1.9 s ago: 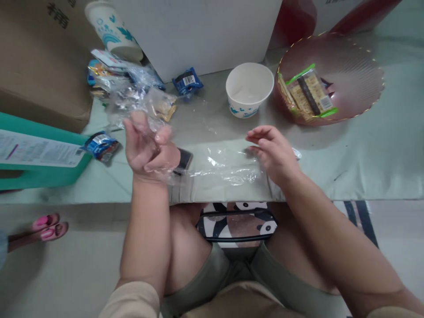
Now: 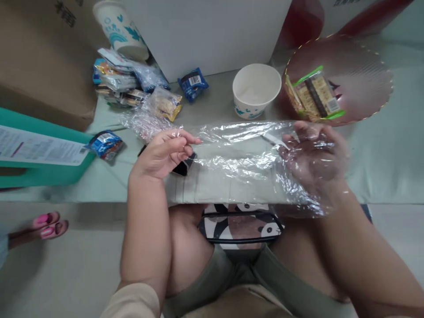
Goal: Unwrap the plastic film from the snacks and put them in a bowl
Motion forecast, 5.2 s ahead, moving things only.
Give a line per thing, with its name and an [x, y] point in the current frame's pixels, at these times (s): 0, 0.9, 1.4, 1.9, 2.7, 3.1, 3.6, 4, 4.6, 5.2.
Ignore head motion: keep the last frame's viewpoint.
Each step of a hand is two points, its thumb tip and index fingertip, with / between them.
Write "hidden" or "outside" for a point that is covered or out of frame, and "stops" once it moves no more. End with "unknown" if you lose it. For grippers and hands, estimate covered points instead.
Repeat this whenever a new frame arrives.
clear plastic film: [248, 159] [229, 148] [234, 145] [234, 158] [238, 163] [246, 156] [250, 147] [247, 166] [240, 167] [241, 152]
left hand: [191, 141]/[191, 143] [162, 117]/[178, 129] [182, 126]/[182, 115] [191, 137]/[187, 116] [203, 125]/[212, 124] [240, 150]/[235, 143] [243, 154]/[238, 149] [229, 152]/[229, 151] [208, 152]/[220, 154] [231, 148]/[225, 143]
right hand: [317, 125]/[308, 144] [297, 132]/[290, 139] [291, 131]/[290, 118] [296, 136]/[313, 123] [244, 147]/[248, 144] [250, 140]/[254, 140] [258, 139]/[259, 146] [255, 149]/[257, 159] [266, 137]/[267, 133] [256, 136]/[266, 119]

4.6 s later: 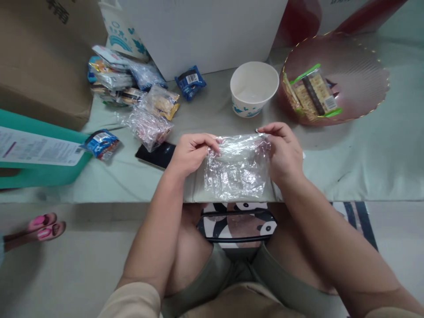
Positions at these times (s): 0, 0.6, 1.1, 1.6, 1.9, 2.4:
clear plastic film: [238, 166] [239, 151] [235, 148] [233, 153] [236, 147] [245, 147]
left hand: [205, 151]/[217, 153] [229, 147]/[223, 142] [220, 146]/[220, 144] [210, 131]/[213, 145] [220, 146]/[215, 138] [237, 144]/[232, 140]
right hand: [264, 135]/[265, 132] [254, 135]/[264, 117] [242, 146]/[248, 148] [256, 138]/[260, 149] [244, 148]/[250, 143] [244, 148]/[254, 152]

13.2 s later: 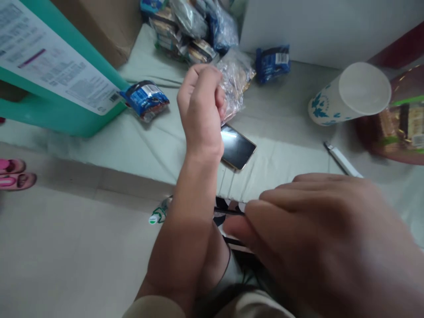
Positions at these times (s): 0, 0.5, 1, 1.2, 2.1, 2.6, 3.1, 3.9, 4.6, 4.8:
clear plastic film: [229, 93] [227, 88] [227, 84] [280, 96] [336, 141] [312, 128] [314, 132] [297, 117] [312, 151] [320, 144]
pink snack packet: [228, 99] [226, 93] [224, 89] [275, 103] [334, 143] [309, 130] [311, 133] [292, 120] [311, 154] [314, 146]
white utility knife: [343, 162] [343, 162] [343, 162] [343, 162] [343, 162] [333, 158] [332, 150] [334, 151] [377, 155] [377, 155]

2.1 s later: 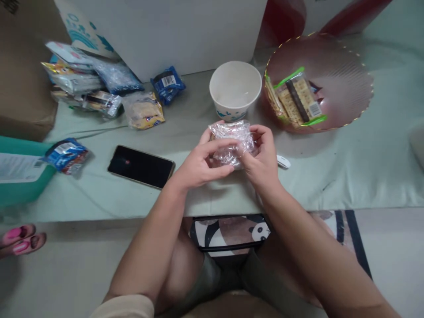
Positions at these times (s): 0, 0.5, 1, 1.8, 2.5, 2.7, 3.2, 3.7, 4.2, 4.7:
clear plastic film: [232, 144] [210, 138] [213, 141] [192, 134] [216, 159] [221, 151] [220, 149] [212, 150] stops
pink snack packet: [232, 146] [210, 140] [212, 142] [189, 138] [216, 162] [217, 154] [216, 155] [215, 157] stops
white utility knife: [282, 161] [262, 151] [236, 151] [249, 148] [267, 145] stops
left hand: [231, 165]/[238, 143] [216, 155]/[213, 148] [218, 158]/[214, 158] [199, 146]/[188, 132] [179, 143]/[181, 148] [160, 143]/[160, 141] [183, 141]/[180, 135] [171, 124]/[171, 134] [178, 125]/[176, 134] [177, 126]/[176, 135]
right hand: [234, 147]/[246, 131] [261, 157]/[265, 153] [232, 157]/[231, 168] [251, 154]/[247, 149] [257, 162]/[249, 158] [287, 154]/[282, 155] [228, 163]/[221, 145] [229, 167]/[230, 161] [232, 165]/[233, 151] [241, 154]/[245, 151]

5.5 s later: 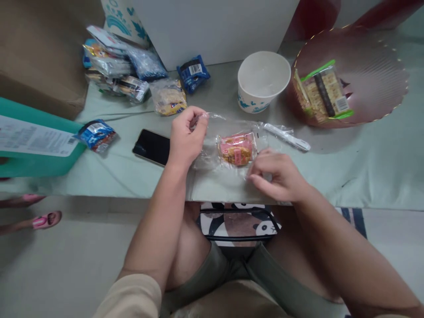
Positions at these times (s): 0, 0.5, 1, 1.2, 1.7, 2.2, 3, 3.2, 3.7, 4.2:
clear plastic film: [231, 148] [228, 166] [227, 158] [226, 155] [228, 151] [243, 155] [233, 150] [231, 147] [229, 136] [244, 139]
pink snack packet: [237, 149] [234, 151] [234, 156] [235, 157] [240, 158] [391, 64] [376, 86] stops
left hand: [210, 111]/[206, 122] [217, 135]/[215, 141] [208, 110]/[206, 119] [203, 108]/[203, 117] [198, 109]/[202, 113] [214, 109]/[210, 112] [191, 104]/[184, 117] [188, 106]/[183, 117] [175, 95]/[170, 111] [193, 97]/[202, 115]
right hand: [248, 174]/[255, 181] [237, 161]/[234, 138] [235, 163]/[234, 150] [239, 162]/[235, 149] [244, 161]/[240, 155] [368, 79]/[399, 52] [285, 120]/[281, 119] [301, 105]/[296, 106] [272, 130]/[272, 136] [303, 111]/[296, 122]

